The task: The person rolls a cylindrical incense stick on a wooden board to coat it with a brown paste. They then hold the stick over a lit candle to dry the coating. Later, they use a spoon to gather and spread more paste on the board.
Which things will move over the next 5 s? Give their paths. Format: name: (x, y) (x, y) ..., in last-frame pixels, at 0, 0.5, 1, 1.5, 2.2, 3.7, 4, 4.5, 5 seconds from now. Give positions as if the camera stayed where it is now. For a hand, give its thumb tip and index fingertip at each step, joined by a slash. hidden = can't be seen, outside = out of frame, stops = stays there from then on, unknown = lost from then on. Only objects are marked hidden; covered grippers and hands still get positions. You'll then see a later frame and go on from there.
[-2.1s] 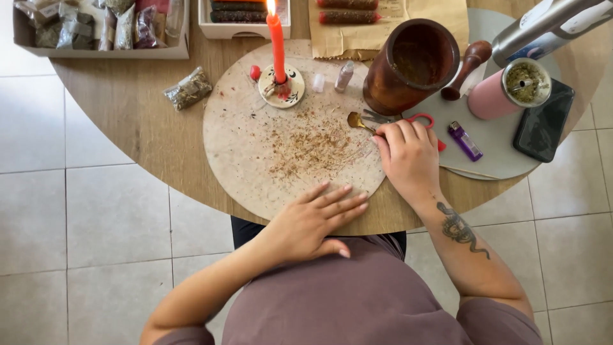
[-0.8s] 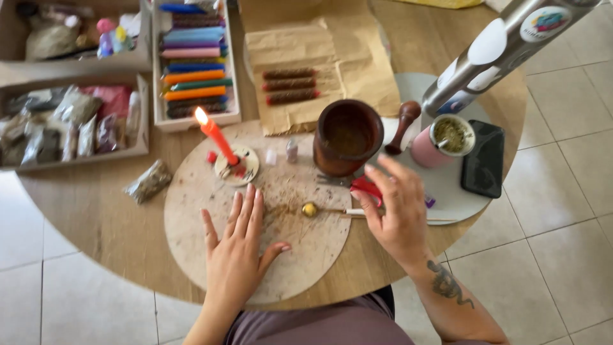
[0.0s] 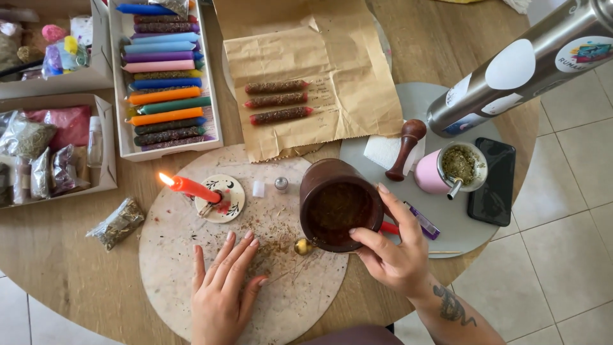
small gold spoon: (314, 246) (314, 246) (314, 246) (318, 250) (319, 255) (342, 251) (347, 238) (333, 237) (353, 229)
brown wooden mortar: (340, 204) (361, 181) (371, 156) stops
pile of crushed dried herbs: (276, 247) (276, 247) (276, 247) (276, 247) (276, 247) (294, 243) hidden hidden hidden
left hand: (264, 275)/(255, 242) (260, 280)/(254, 249) (248, 289)/(244, 266) outside/(226, 332) (256, 332)/(222, 270) (306, 288)/(294, 222) (315, 316)/(316, 249) (318, 296)/(314, 243) (336, 294)/(331, 236)
right hand: (363, 232)/(354, 230) (368, 214)/(375, 208) (360, 198)/(390, 179) (327, 253)/(331, 248) (329, 258)/(341, 253) (348, 256)/(355, 252) (362, 247)/(361, 242) (347, 245)/(341, 241) (365, 238)/(361, 231)

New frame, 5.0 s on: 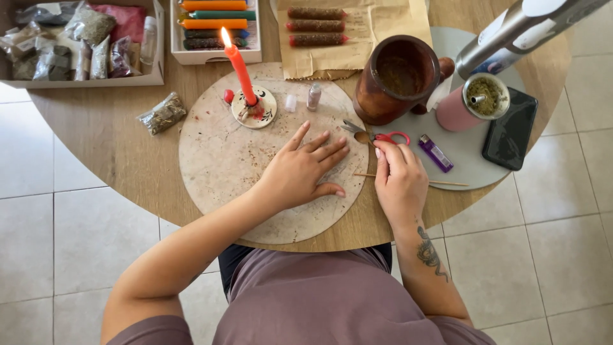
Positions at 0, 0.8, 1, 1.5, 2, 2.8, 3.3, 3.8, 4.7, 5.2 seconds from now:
small gold spoon: (369, 141) (367, 145) (373, 155) (365, 152) (370, 153) (403, 133) (394, 153) (382, 152) (372, 139) (335, 196)
pink-handled scissors: (379, 137) (377, 147) (377, 149) (376, 156) (357, 145) (391, 144) (382, 146) (381, 151) (379, 148) (362, 150)
left hand: (346, 197)/(347, 148) (356, 150)/(357, 136) (357, 151)/(355, 140) (347, 159)/(346, 140) (350, 146)/(339, 141) (326, 189)/(324, 155) (363, 230)/(348, 163) (363, 201)/(339, 138) (345, 232)/(335, 167) (292, 275)/(296, 207)
right hand: (379, 150)/(376, 144) (370, 148)/(379, 150) (380, 151)/(385, 156) (363, 159)/(379, 155) (376, 153)/(383, 160) (389, 144)/(410, 155) (371, 159)/(388, 165) (365, 166)/(389, 172) (384, 146)/(382, 147) (359, 207)/(346, 196)

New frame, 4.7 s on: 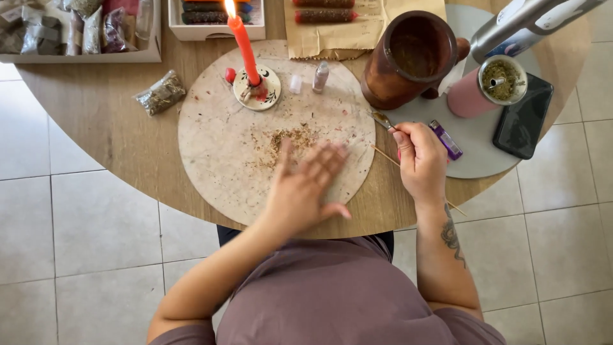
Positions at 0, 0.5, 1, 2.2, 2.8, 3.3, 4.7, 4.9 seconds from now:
small gold spoon: (385, 123) (347, 181) (308, 157) (343, 136) (296, 137) (303, 144) (286, 175) (262, 160)
pile of crushed dried herbs: (290, 142) (290, 142) (290, 142) (290, 142) (276, 143) (276, 142) (276, 142) (269, 142)
left hand: (352, 219)/(344, 152) (298, 262)/(303, 193) (322, 262)/(329, 211) (338, 245)/(355, 200) (338, 243)/(359, 197) (339, 242)/(357, 199) (320, 231)/(317, 220) (318, 229)/(314, 221)
right hand: (396, 131)/(393, 133) (367, 194)/(354, 183) (337, 163)/(309, 155) (364, 144)/(340, 130) (328, 139)/(296, 132) (332, 147)/(301, 140) (303, 183)/(285, 175) (285, 165)/(262, 156)

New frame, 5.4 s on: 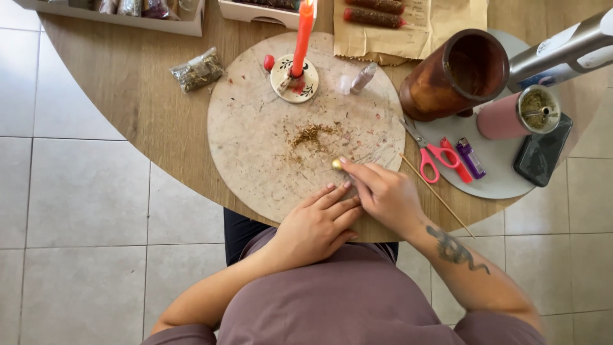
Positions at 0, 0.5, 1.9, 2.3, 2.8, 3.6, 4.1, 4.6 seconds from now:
small gold spoon: (340, 166) (360, 143) (377, 162) (369, 166) (372, 165) (406, 158) (404, 162) (399, 162)
pile of crushed dried herbs: (308, 136) (308, 136) hidden hidden hidden hidden (322, 153) hidden
left hand: (358, 233)/(361, 208) (320, 202)/(292, 157) (370, 164)/(366, 111) (359, 174)/(363, 143) (348, 152)/(344, 159) (371, 199)/(352, 132) (402, 218)/(386, 154) (373, 190)/(348, 134)
right hand: (355, 175)/(339, 163) (370, 157)/(360, 146) (384, 173)/(379, 165) (378, 176)/(371, 168) (379, 176)/(371, 164) (412, 170)/(409, 157) (408, 170)/(404, 159) (405, 172)/(402, 160)

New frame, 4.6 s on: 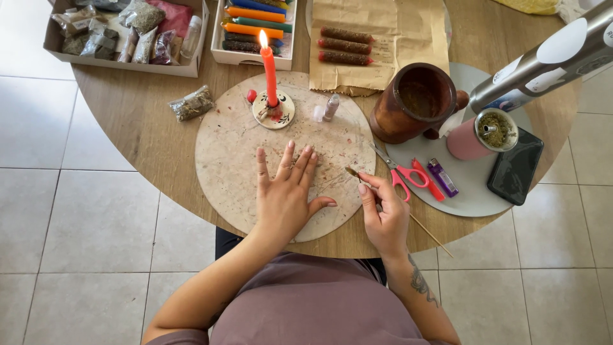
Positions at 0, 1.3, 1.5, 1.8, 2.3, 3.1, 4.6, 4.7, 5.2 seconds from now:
small gold spoon: (358, 176) (352, 178) (352, 180) (350, 177) (349, 179) (348, 180) (268, 153) (272, 159) (274, 157)
pile of crushed dried herbs: hidden (285, 155) (290, 155) (291, 153) (281, 157) (281, 157) (268, 164) (272, 161) (273, 161)
left hand: (339, 204)/(315, 154) (287, 185)/(283, 181) (277, 175)/(291, 163) (276, 175)/(287, 167) (280, 183)/(282, 180) (252, 198)/(224, 165) (276, 188)/(244, 133) stops
right hand: (364, 185)/(360, 175) (357, 186)/(353, 179) (356, 187)/(352, 179) (357, 186)/(352, 179) (354, 188)/(350, 180) (353, 188)/(347, 179) (294, 161)/(267, 156) (299, 163)/(271, 157) (299, 159)/(270, 152)

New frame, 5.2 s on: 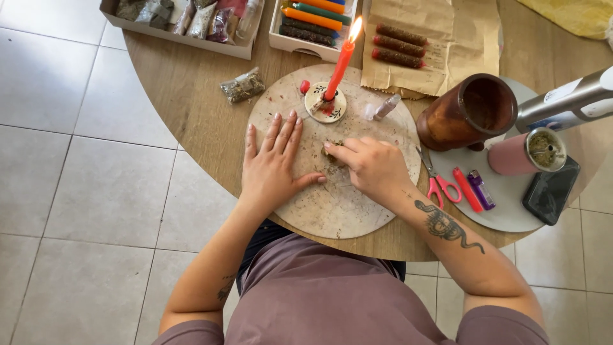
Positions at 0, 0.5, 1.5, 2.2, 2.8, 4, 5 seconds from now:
small gold spoon: (328, 149) (331, 148) (331, 152) (313, 133) (317, 136) (327, 169) (338, 172)
pile of crushed dried herbs: (332, 154) (334, 159) (336, 153) (330, 157) (332, 157) hidden (347, 143)
left hand: (328, 181)/(300, 121) (328, 180)/(301, 121) (328, 181)/(301, 122) (328, 182)/(301, 121) (327, 181)/(301, 121) (328, 200)/(303, 123) (330, 199)/(303, 122)
right hand: (354, 155)/(325, 144) (355, 157)/(324, 144) (356, 157)/(327, 150) (339, 142)/(312, 133) (344, 147)/(318, 134) (335, 165)/(335, 163) (347, 170)/(342, 172)

